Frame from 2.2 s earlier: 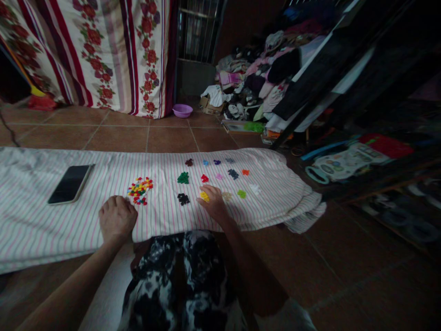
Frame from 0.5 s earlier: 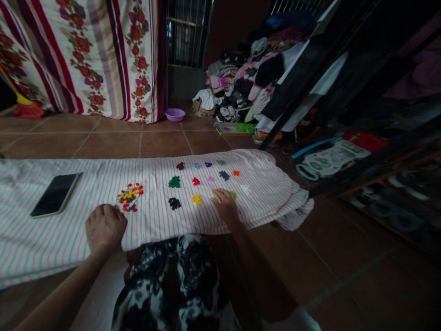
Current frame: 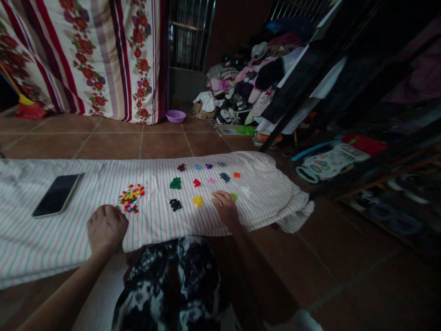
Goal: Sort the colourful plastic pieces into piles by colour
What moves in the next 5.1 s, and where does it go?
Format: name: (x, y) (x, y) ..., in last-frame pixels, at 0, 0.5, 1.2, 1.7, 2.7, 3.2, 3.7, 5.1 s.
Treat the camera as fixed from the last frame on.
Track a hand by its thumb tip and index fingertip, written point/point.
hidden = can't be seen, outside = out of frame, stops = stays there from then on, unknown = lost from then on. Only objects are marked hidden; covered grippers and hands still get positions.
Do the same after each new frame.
small red plastic piece: hidden hidden hidden (135, 209) (145, 205) (176, 195) (203, 186) (201, 180)
left hand: (118, 211)/(114, 212) (119, 211)/(114, 212) (115, 212)/(113, 211) (112, 212)/(113, 211) (133, 223)/(116, 210) (140, 231)/(119, 212) (136, 231)/(121, 213) (142, 237)/(121, 213)
right hand: (214, 199)/(212, 195) (225, 200)/(218, 191) (188, 207)/(182, 200) (135, 212)/(136, 207) (145, 208)/(142, 206) unknown

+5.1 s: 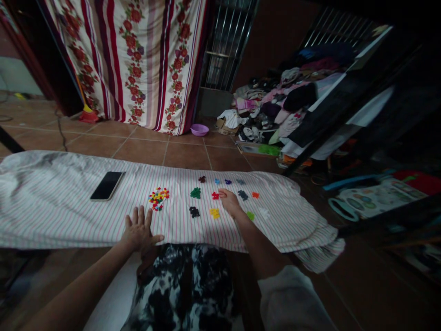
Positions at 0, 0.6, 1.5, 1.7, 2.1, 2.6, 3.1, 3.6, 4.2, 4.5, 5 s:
small red plastic piece: hidden hidden (162, 200) (163, 201) (182, 196) (220, 191) (217, 194) (217, 193) (217, 194) hidden hidden
right hand: (222, 196)/(217, 191) (195, 195)/(190, 194) (163, 206)/(160, 206) (165, 205)/(161, 204) (186, 198)/(180, 197) (223, 194)/(217, 190) (221, 196)/(213, 193) (220, 196)/(214, 192) (221, 196)/(214, 192) (222, 194)/(215, 190) (185, 200)/(178, 199)

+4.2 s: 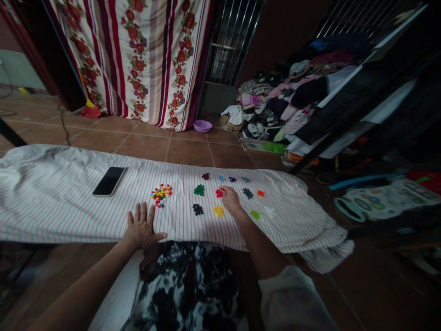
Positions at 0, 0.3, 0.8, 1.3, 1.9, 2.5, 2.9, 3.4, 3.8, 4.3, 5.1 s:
small red plastic piece: hidden hidden hidden hidden hidden (157, 203) (156, 203) (200, 191) (224, 192) (219, 191) hidden
right hand: (225, 194)/(218, 189) (226, 192)/(218, 188) (188, 197)/(181, 196) (162, 204)/(158, 203) (159, 207)/(157, 206) (159, 207)/(157, 207) (159, 206)/(156, 207) (202, 194)/(198, 193) (227, 194)/(223, 192) (223, 193)/(218, 191) (201, 190)/(196, 187)

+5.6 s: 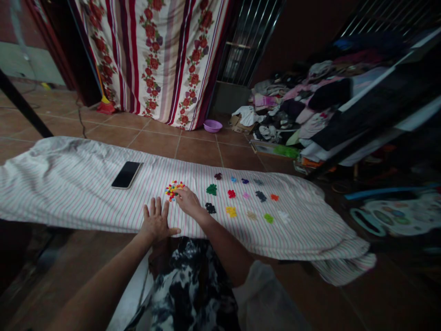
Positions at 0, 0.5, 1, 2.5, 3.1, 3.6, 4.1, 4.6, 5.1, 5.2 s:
small red plastic piece: hidden hidden (179, 191) (235, 193) hidden hidden hidden hidden hidden hidden
right hand: (177, 196)/(173, 193) (175, 196)/(172, 195) (183, 194)/(179, 192) (239, 195)/(233, 193) (208, 192)/(201, 190) (169, 200)/(169, 198) (170, 199)/(169, 195) (171, 195)/(168, 193) (187, 196)/(185, 194) (193, 196)/(191, 195)

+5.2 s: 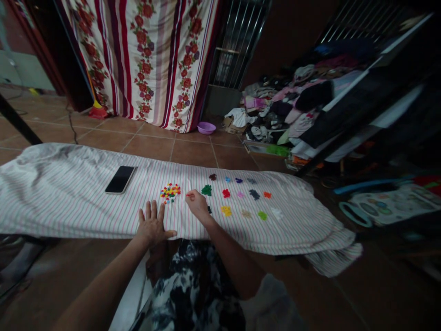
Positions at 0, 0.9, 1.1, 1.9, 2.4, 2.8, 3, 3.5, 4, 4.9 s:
small red plastic piece: (187, 196) (225, 192) (230, 191) hidden hidden hidden hidden hidden hidden hidden

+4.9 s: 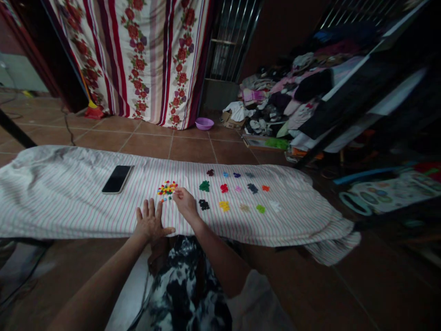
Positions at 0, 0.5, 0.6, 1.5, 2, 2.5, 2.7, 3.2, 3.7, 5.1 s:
small red plastic piece: (175, 192) (191, 196) (202, 196) (226, 186) (227, 189) (226, 196) (225, 193) (224, 193) hidden hidden
right hand: (175, 195)/(173, 192) (193, 201)/(188, 197) (202, 198)/(198, 194) (229, 191)/(223, 186) (230, 192)/(224, 188) (234, 201)/(227, 199) (231, 199)/(224, 196) (230, 198)/(223, 197) (194, 194)/(187, 192) (188, 193)/(183, 192)

